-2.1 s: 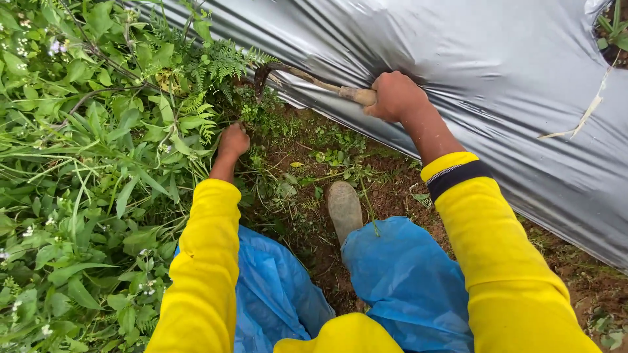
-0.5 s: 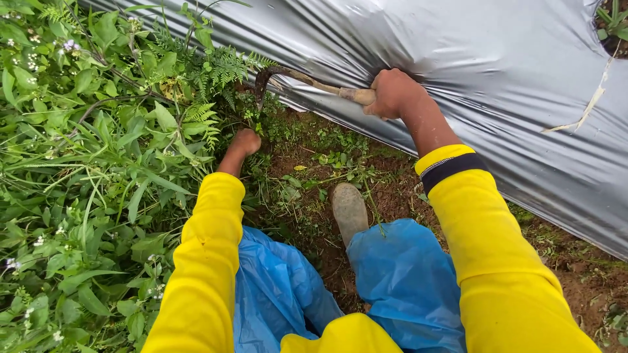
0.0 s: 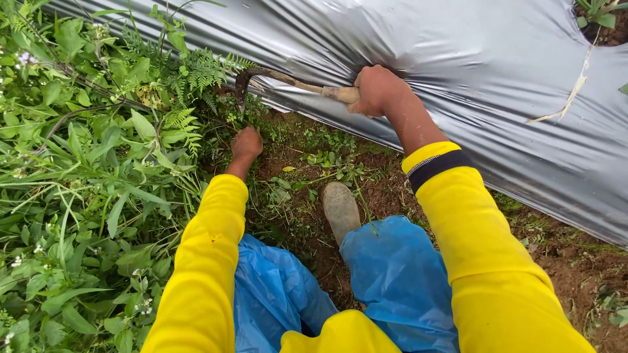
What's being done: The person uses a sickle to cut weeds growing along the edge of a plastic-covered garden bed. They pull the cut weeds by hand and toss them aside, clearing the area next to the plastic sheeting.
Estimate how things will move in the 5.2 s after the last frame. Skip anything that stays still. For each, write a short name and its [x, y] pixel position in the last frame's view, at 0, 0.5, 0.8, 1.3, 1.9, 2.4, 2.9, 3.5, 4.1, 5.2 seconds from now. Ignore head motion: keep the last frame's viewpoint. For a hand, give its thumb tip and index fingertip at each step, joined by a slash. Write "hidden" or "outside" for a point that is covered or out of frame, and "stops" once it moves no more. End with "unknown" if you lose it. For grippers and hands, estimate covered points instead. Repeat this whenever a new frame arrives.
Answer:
left hand: [260, 130]/[249, 129] [265, 137]/[258, 134] [275, 134]/[261, 132] [236, 139]/[233, 149] [250, 135]/[242, 131] [250, 148]/[241, 152] [261, 139]/[250, 123] [264, 134]/[249, 139] [251, 146]/[250, 143] [240, 149]/[245, 132]

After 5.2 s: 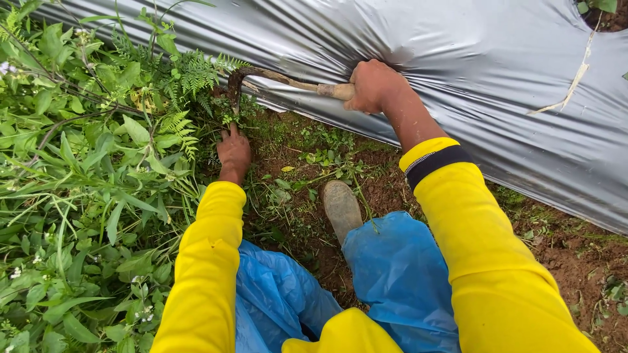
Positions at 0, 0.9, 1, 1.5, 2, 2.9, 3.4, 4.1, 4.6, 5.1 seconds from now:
curved sickle with wooden handle: [295, 84] [295, 86] [292, 93] [258, 148] [269, 161] [279, 177] [275, 187] [276, 174] [272, 157] [235, 183]
left hand: [236, 153]/[241, 135] [219, 147]/[216, 148] [220, 144]/[215, 142] [225, 154]/[220, 142] [236, 155]/[232, 147] [207, 186]/[217, 176] [203, 190]/[212, 183] [193, 205]/[196, 190] [272, 214]/[267, 180] [241, 205]/[254, 186]
right hand: [349, 108]/[359, 103] [342, 116]/[353, 96] [335, 126]/[345, 109] [286, 176]/[292, 170] [297, 191]/[301, 182] [292, 211]/[297, 208] [287, 220]/[288, 217] [284, 209]/[287, 206] [306, 192]/[315, 184] [248, 215]/[254, 213]

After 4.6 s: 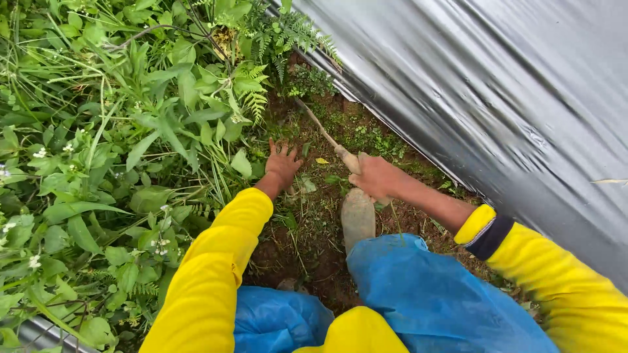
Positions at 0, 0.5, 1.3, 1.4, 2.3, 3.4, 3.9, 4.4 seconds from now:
curved sickle with wooden handle: [328, 136] [281, 149] [250, 222] [255, 218] [307, 197] [314, 211] [307, 210] [314, 208]
left hand: [296, 195]/[302, 163] [266, 178]/[284, 165] [253, 172]/[270, 159] [245, 170]/[261, 158] [270, 189]/[284, 173] [279, 173]/[281, 170] [263, 172]/[274, 167] [272, 190]/[280, 181]
right hand: [349, 181]/[357, 178] [281, 185]/[286, 185] [242, 250]/[240, 253] [244, 249]/[242, 250] [284, 230]/[284, 235] [275, 237]/[292, 233] [282, 239]/[288, 237] [302, 238]/[302, 237]

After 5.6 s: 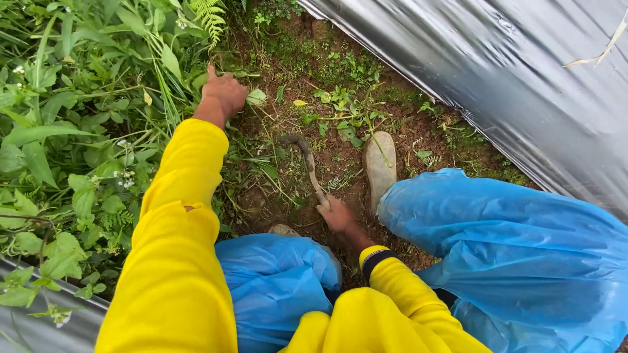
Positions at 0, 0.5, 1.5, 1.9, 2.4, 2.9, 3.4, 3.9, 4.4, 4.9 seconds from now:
curved sickle with wooden handle: [313, 176] [292, 174] [307, 151] [308, 153] [306, 166] [295, 160] [329, 147] [315, 54] [292, 78] [277, 100]
left hand: [232, 102]/[238, 95] [216, 94]/[221, 87] [260, 173]/[282, 167] [258, 167]/[264, 170] [256, 148]/[251, 155] [257, 145]/[254, 151] [246, 112]/[239, 121] [231, 109]/[236, 92] [221, 106]/[229, 78] [210, 120]/[211, 101]
right hand: [317, 207]/[321, 208] [297, 209]/[302, 204] [302, 189]/[307, 189] [304, 191]/[307, 190] [307, 202]/[309, 199] [318, 166]/[324, 165] [357, 152]/[369, 148] [358, 80]/[362, 74] [305, 112]/[308, 111] [281, 131]/[283, 134]

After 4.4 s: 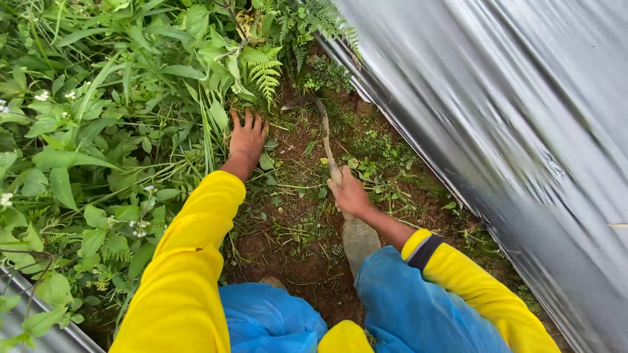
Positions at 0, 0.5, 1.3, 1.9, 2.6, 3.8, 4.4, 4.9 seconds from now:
curved sickle with wooden handle: [327, 145] [306, 160] [299, 173] [305, 159] [318, 164] [316, 160] [325, 148] [322, 152]
left hand: [252, 153]/[267, 128] [237, 162]/[244, 143] [233, 176]/[240, 158] [249, 193]/[247, 160] [273, 156]/[276, 134] [269, 138]/[269, 135] [268, 141]/[265, 142] [259, 149]/[258, 146]
right hand: [330, 182]/[334, 179] [302, 192]/[303, 194] [293, 206]/[294, 209] [295, 196]/[295, 201] [307, 198]/[310, 200] [311, 199]/[314, 198] [309, 190]/[314, 187] [306, 193]/[310, 191]

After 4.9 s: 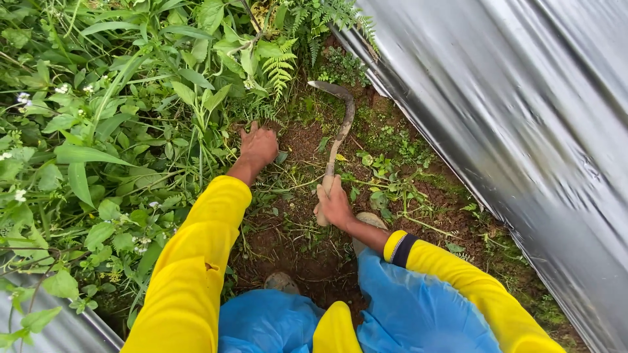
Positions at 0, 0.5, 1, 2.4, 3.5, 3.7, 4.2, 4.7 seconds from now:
curved sickle with wooden handle: [335, 149] [328, 147] [309, 170] [299, 168] [309, 211] [317, 189] [316, 197] [323, 145]
left hand: [271, 145]/[271, 142] [253, 152]/[255, 144] [262, 145]/[250, 142] [226, 165]/[236, 141] [254, 186]/[254, 181] [249, 183]/[250, 183] [218, 171]/[224, 168] [214, 182]/[226, 167]
right hand: [317, 191]/[321, 189] [312, 188]/[316, 182] [305, 210]/[310, 207] [298, 213]/[300, 207] [320, 235]/[328, 235] [324, 222]/[328, 223] [323, 228]/[326, 228] [302, 191]/[305, 185]

